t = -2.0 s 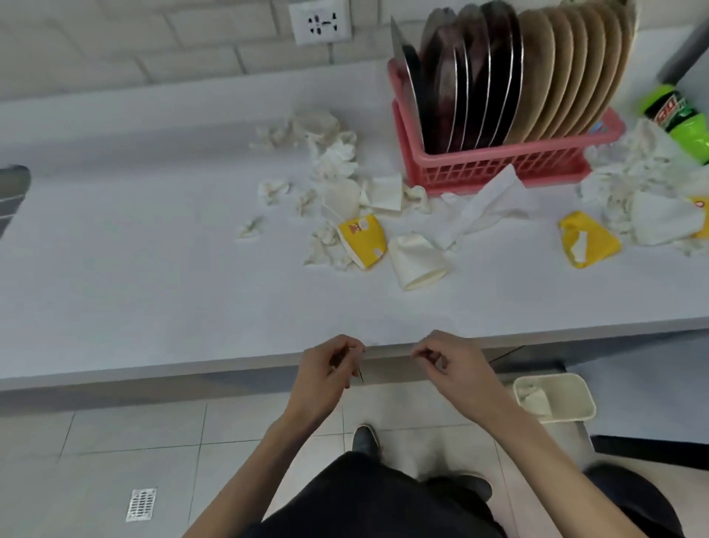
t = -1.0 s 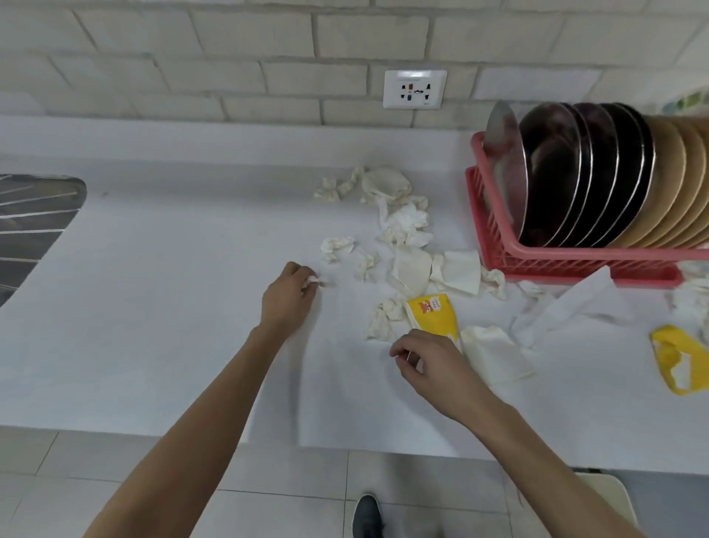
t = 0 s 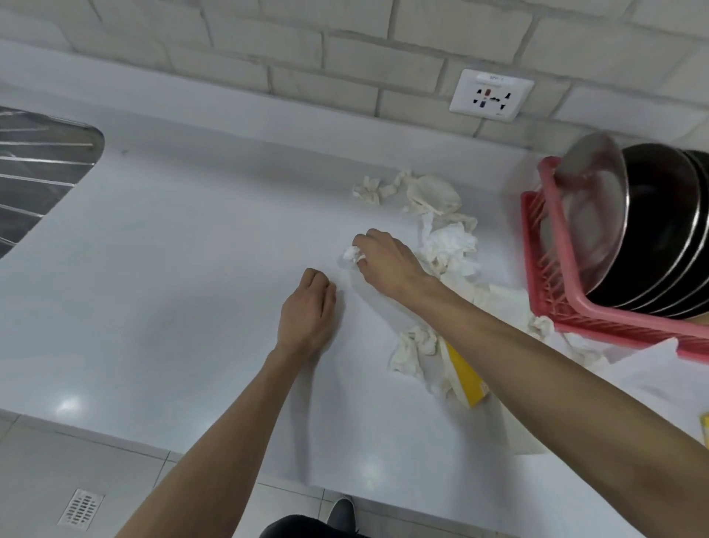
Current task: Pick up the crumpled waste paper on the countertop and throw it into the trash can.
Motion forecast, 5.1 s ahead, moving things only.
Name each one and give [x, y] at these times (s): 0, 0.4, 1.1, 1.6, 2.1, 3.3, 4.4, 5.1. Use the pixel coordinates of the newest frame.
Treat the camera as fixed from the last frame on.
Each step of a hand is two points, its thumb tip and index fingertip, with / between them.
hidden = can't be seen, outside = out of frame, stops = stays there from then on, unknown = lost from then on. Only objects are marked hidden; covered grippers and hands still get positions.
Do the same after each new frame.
small crumpled white tissue: hidden hidden [601, 478] outside outside outside hidden hidden
crumpled white tissue ball: [352, 256] [402, 282] [620, 490] outside outside outside [553, 527] [553, 527]
left hand: [326, 284]/[323, 297] [331, 301]/[349, 304] [624, 486]/[640, 507] outside outside outside outside outside
right hand: [369, 256]/[361, 251] [418, 293]/[399, 274] outside/[672, 516] outside outside outside outside outside

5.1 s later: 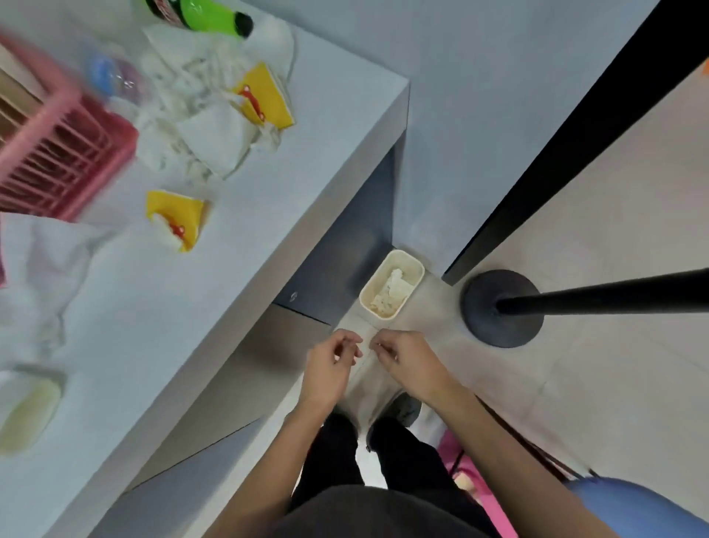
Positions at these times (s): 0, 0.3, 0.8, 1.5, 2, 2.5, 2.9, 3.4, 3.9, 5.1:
left hand: [349, 343]/[365, 344] [250, 390]/[259, 382] outside outside outside outside outside outside outside outside
right hand: [379, 349]/[370, 353] [286, 386]/[276, 383] [17, 521]/outside outside outside outside outside outside outside outside

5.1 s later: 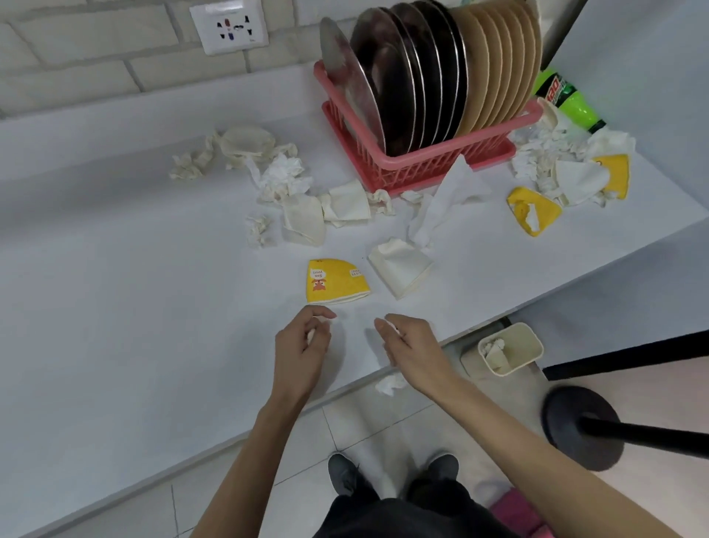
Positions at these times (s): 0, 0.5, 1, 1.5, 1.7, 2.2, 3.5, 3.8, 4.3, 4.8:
crumpled off-white tissue: [316, 328] [510, 338] [602, 371] hidden hidden hidden [508, 346] hidden hidden hidden
long crumpled white tissue: [391, 380] [573, 403] [637, 415] [673, 401] hidden hidden [543, 359] [537, 358] hidden hidden
left hand: [321, 326]/[335, 321] [542, 331]/[537, 356] [624, 373]/[617, 393] [645, 361]/[611, 373] [644, 352]/[622, 350] [646, 297]/[606, 318] [507, 353]/[513, 350] [505, 359]/[509, 351] [509, 364]/[513, 364] [526, 353]/[525, 356]
right hand: [377, 321]/[395, 345] [546, 362]/[560, 389] [641, 429]/[620, 425] [655, 380]/[674, 409] [656, 379]/[673, 393] [636, 331]/[657, 364] [541, 359]/[537, 357] [538, 359]/[532, 356] [540, 349]/[540, 339] [554, 365]/[547, 365]

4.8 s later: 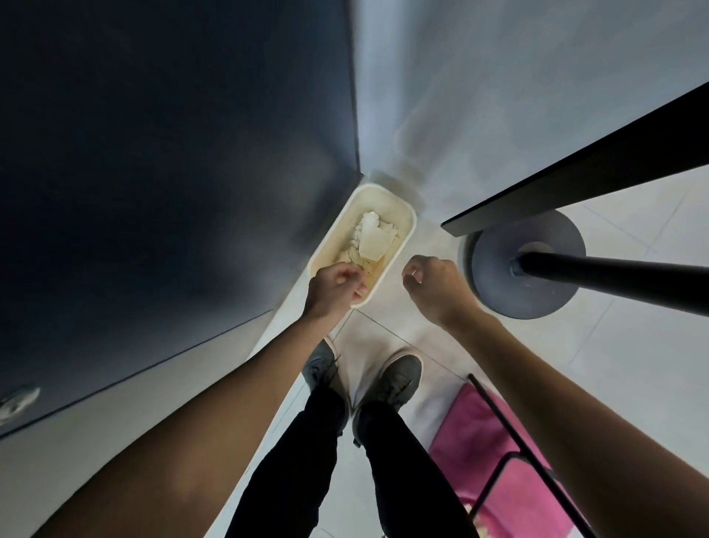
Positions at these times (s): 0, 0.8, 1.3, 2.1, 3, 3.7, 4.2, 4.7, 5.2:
left hand: [356, 278]/[360, 282] outside unknown
right hand: [413, 274]/[404, 275] outside unknown

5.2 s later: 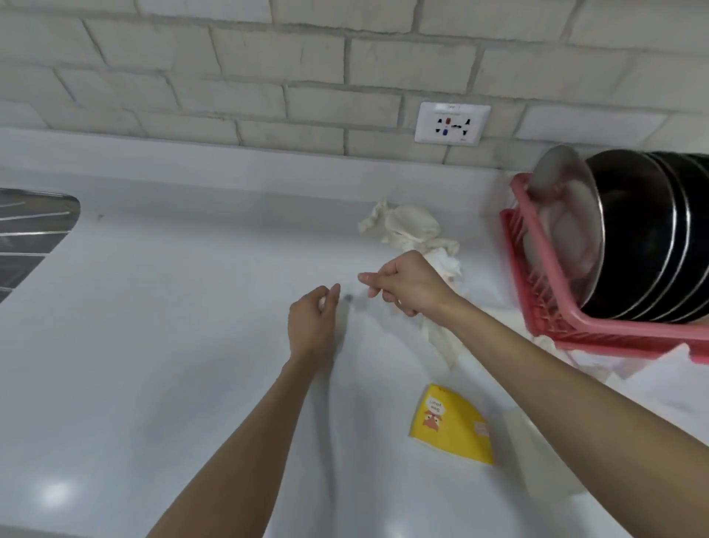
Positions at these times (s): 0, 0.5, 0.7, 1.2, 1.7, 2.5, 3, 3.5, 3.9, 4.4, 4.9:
left hand: [333, 285]/[325, 315] [467, 323]/[446, 375] [646, 378]/[611, 428] outside outside outside outside outside outside outside outside
right hand: [359, 272]/[375, 296] [534, 314]/[579, 374] outside outside outside outside outside outside outside outside outside

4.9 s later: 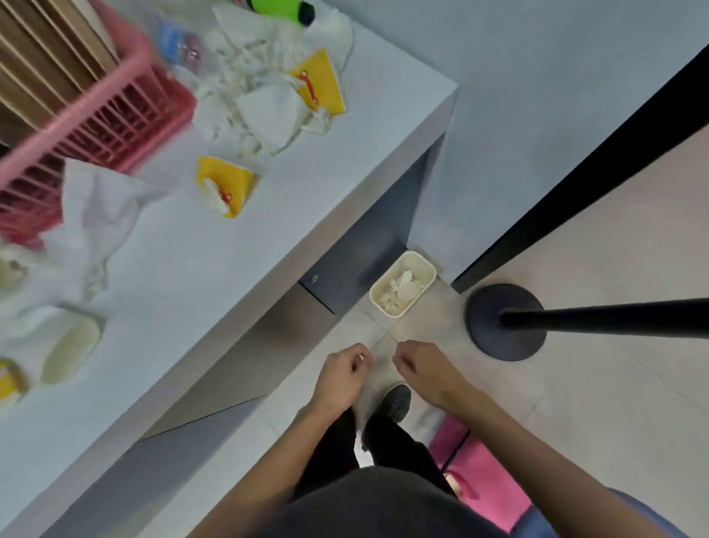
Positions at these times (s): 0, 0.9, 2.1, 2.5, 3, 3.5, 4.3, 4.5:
flattened yellow paper cup: [9, 380] [9, 380] [26, 375] [40, 388] [28, 417] [76, 415] [266, 397] [300, 392]
crushed white paper cup: [55, 344] [55, 344] [31, 350] [52, 351] [96, 391] [133, 419] [354, 407] [390, 408]
left hand: [369, 359]/[374, 368] outside outside outside outside [33, 416]/[26, 401] [253, 395]/[250, 380] [295, 404]/[294, 373]
right hand: [398, 358]/[406, 371] outside [0, 377]/outside [24, 387]/[10, 333] [17, 421]/[60, 357] [53, 416]/[87, 384] [316, 378]/[325, 372] [357, 377]/[365, 368]

